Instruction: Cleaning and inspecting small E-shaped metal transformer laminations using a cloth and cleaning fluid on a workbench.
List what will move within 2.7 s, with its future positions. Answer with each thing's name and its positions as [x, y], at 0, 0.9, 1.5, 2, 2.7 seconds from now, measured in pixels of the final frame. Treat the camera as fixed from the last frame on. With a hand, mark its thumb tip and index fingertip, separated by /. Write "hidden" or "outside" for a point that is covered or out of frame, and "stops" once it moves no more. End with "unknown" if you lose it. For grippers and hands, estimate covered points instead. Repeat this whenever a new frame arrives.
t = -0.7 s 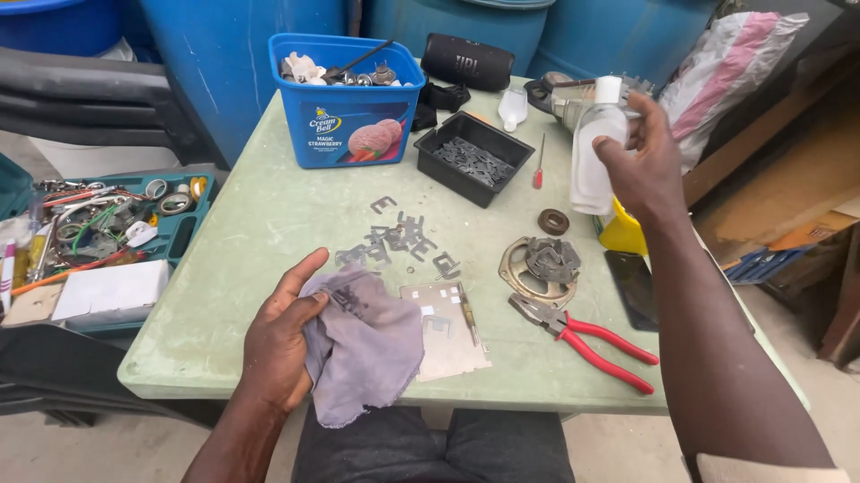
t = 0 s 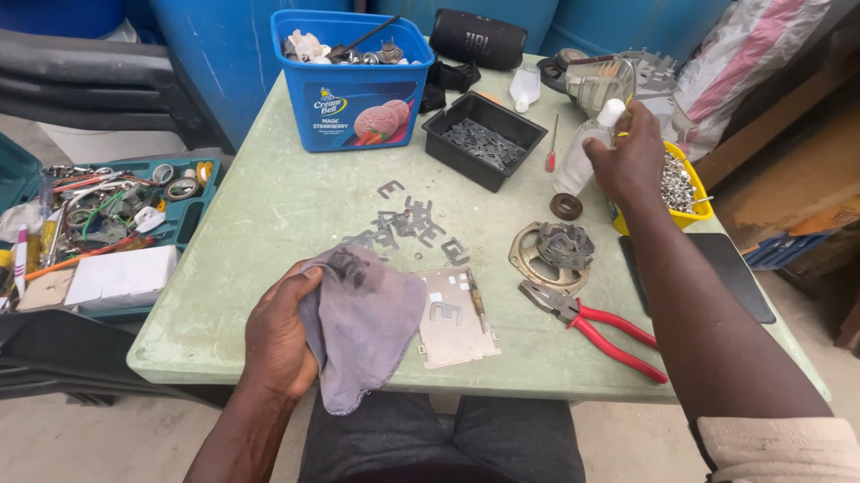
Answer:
stained purple cloth: [360, 322] [355, 308] [354, 317] [353, 319] [342, 316]
left hand: [316, 271]/[336, 261] [308, 304]/[322, 266] [325, 282]/[336, 257] [321, 281]/[327, 256] [308, 275]/[322, 255]
right hand: [588, 138]/[630, 103] [467, 308]/[457, 300] [456, 307]/[463, 313] [447, 319]/[443, 305] [450, 333]/[443, 308]

